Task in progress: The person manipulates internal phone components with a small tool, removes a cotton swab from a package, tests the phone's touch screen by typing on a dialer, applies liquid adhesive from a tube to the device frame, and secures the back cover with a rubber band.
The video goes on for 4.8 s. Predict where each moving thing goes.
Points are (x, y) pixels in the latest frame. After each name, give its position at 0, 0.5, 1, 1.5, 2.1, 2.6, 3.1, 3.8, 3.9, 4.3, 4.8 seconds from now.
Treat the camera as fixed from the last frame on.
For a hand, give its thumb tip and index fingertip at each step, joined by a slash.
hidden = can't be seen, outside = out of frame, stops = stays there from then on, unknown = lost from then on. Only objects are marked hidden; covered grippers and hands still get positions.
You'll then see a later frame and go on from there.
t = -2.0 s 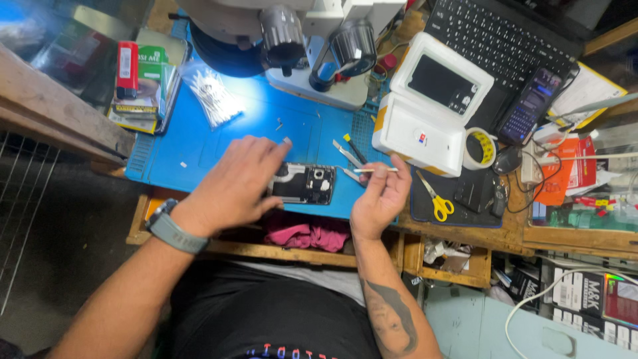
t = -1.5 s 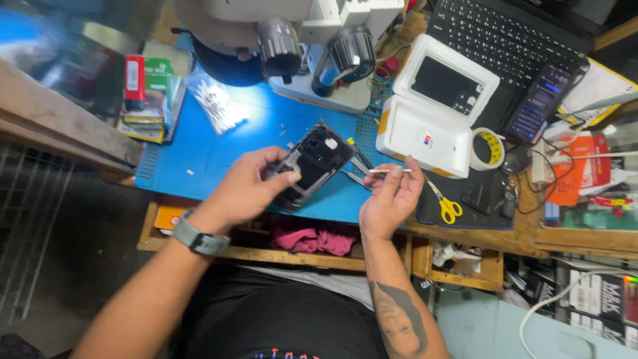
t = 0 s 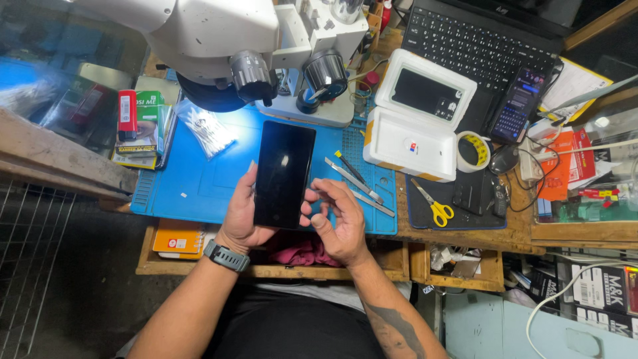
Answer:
right hand: (311, 215)/(316, 181) (327, 215)/(334, 182) (293, 235)/(297, 202) (343, 181)/(356, 142) (279, 225)/(288, 182) (275, 218)/(287, 175) (283, 243)/(295, 202) (290, 217)/(311, 203) (285, 226)/(308, 212) (263, 246)/(288, 220) (263, 251)/(285, 225)

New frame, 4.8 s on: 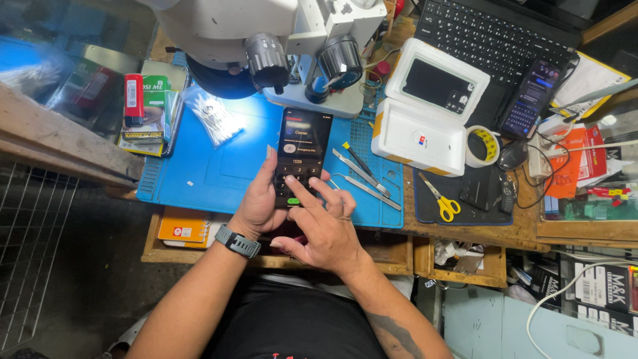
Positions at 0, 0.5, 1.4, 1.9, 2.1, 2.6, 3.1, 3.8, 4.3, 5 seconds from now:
right hand: (273, 243)/(296, 218) (274, 248)/(297, 223) (279, 248)/(303, 230) (316, 218)/(330, 188) (298, 241)/(309, 205) (348, 192)/(332, 154) (352, 191)/(334, 156) (351, 190)/(333, 154) (346, 194)/(331, 154) (345, 217)/(328, 167)

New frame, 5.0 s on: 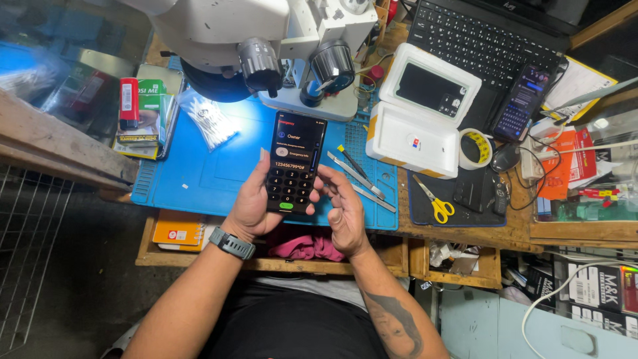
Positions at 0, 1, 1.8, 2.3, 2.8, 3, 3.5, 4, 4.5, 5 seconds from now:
black smartphone with exposed back: (295, 163) (299, 171) (276, 202) (277, 198) (282, 192) stops
pale green phone back cover: (430, 91) (430, 91) (430, 91) (430, 91) (430, 85) (427, 84) (425, 93) (362, 173) (321, 282) (304, 242)
small square metal part: hidden hidden (278, 157) (303, 153) stops
left hand: (261, 150)/(310, 162) (265, 154)/(307, 164) (284, 217)/(276, 171) (280, 216)/(277, 170) (281, 218)/(281, 173) (284, 213)/(279, 169) (286, 212)/(277, 156) (285, 210)/(270, 160) (285, 287)/(298, 275) (285, 271)/(278, 235)
right hand: (336, 217)/(320, 169) (333, 200)/(332, 172) (283, 163)/(282, 150) (318, 148)/(320, 141) (420, 113)/(437, 67) (420, 115)/(435, 73) (426, 96)/(434, 81) (369, 172)/(362, 169) (356, 310)/(334, 268) (328, 271)/(336, 230)

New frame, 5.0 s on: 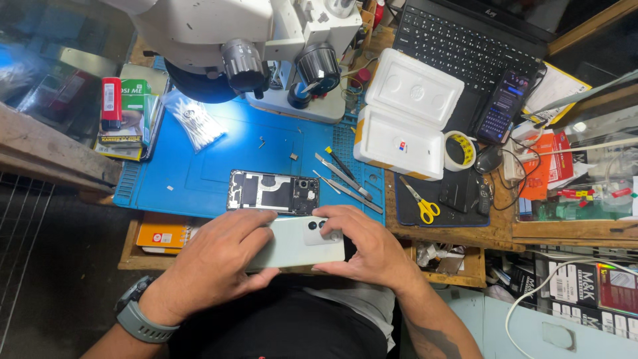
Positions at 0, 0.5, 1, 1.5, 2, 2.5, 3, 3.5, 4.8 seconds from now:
pale green phone back cover: (292, 242) (250, 193) (277, 192) (276, 191) (272, 192) stops
pink cloth: (296, 246) (296, 246) (296, 246) (296, 246) (293, 246) (294, 250) (332, 255) (329, 255) (324, 194)
silver tweezers: (355, 196) (351, 167) (342, 159) (340, 170) (337, 181) stops
silver scalpel: (341, 175) (351, 162) (338, 153) (336, 154) (345, 165) stops
black tool with yellow tip: (342, 167) (345, 160) stops
left hand: (273, 272)/(266, 236) (232, 218)/(227, 172) (259, 215)/(260, 174) (259, 213)/(260, 172) (260, 214)/(257, 175) (262, 219)/(265, 175) (310, 274)/(315, 236) (317, 262)/(318, 253) (269, 212)/(268, 179)
right hand: (317, 271)/(324, 231) (325, 214)/(343, 176) (308, 223)/(323, 163) (307, 222)/(316, 175) (316, 245)/(335, 251) (320, 248)/(330, 246) (351, 275)/(353, 253) (329, 287)/(331, 252) (280, 215)/(289, 190)

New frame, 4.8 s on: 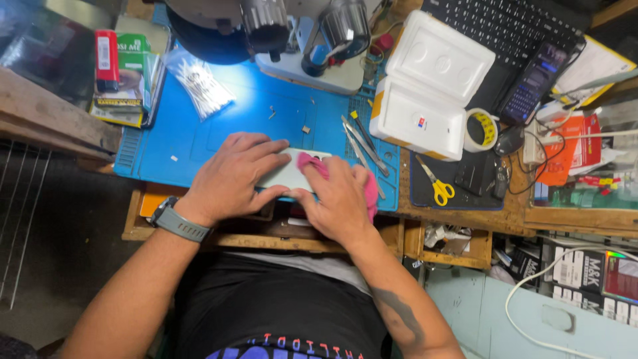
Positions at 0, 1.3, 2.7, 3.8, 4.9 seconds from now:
pale green phone back cover: (286, 172) (288, 173) (289, 173) (204, 113) (204, 113)
pink cloth: (344, 178) (344, 171) (360, 234) (352, 231) (352, 231)
B-7000 adhesive tube: hidden hidden hidden (311, 226) (358, 292)
left hand: (284, 193)/(284, 158) (289, 197)/(287, 162) (283, 197)/(295, 138) (283, 201)/(287, 122) (324, 319)/(324, 274)
right hand: (295, 197)/(305, 171) (304, 208)/(323, 170) (361, 236)/(371, 226) (310, 214)/(315, 213) (383, 290)/(350, 259)

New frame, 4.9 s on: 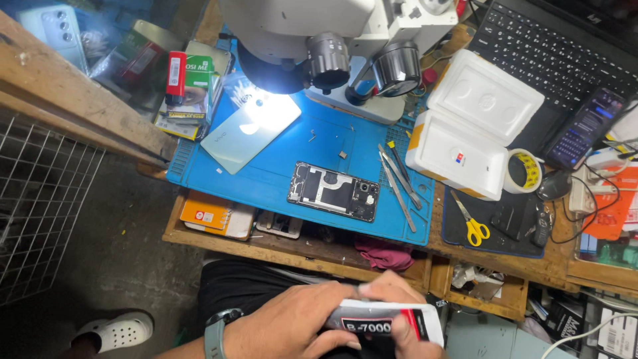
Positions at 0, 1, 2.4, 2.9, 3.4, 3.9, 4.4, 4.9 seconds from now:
B-7000 adhesive tube: (384, 322) (403, 260) (350, 167) (350, 168) (351, 168) (353, 168) (358, 171) (365, 173)
left hand: (348, 346)/(352, 299) (300, 274)/(293, 280) (331, 240)/(312, 228) (331, 240)/(312, 229) (333, 239)/(313, 231) (336, 240)/(317, 232) (342, 243)/(322, 234) (348, 243)/(328, 234)
right hand: (410, 324)/(377, 287) (418, 251)/(397, 241) (361, 152)/(346, 152) (360, 153)/(348, 152) (363, 155)/(351, 152) (367, 155)/(355, 153) (374, 158)/(362, 155) (382, 161)/(370, 158)

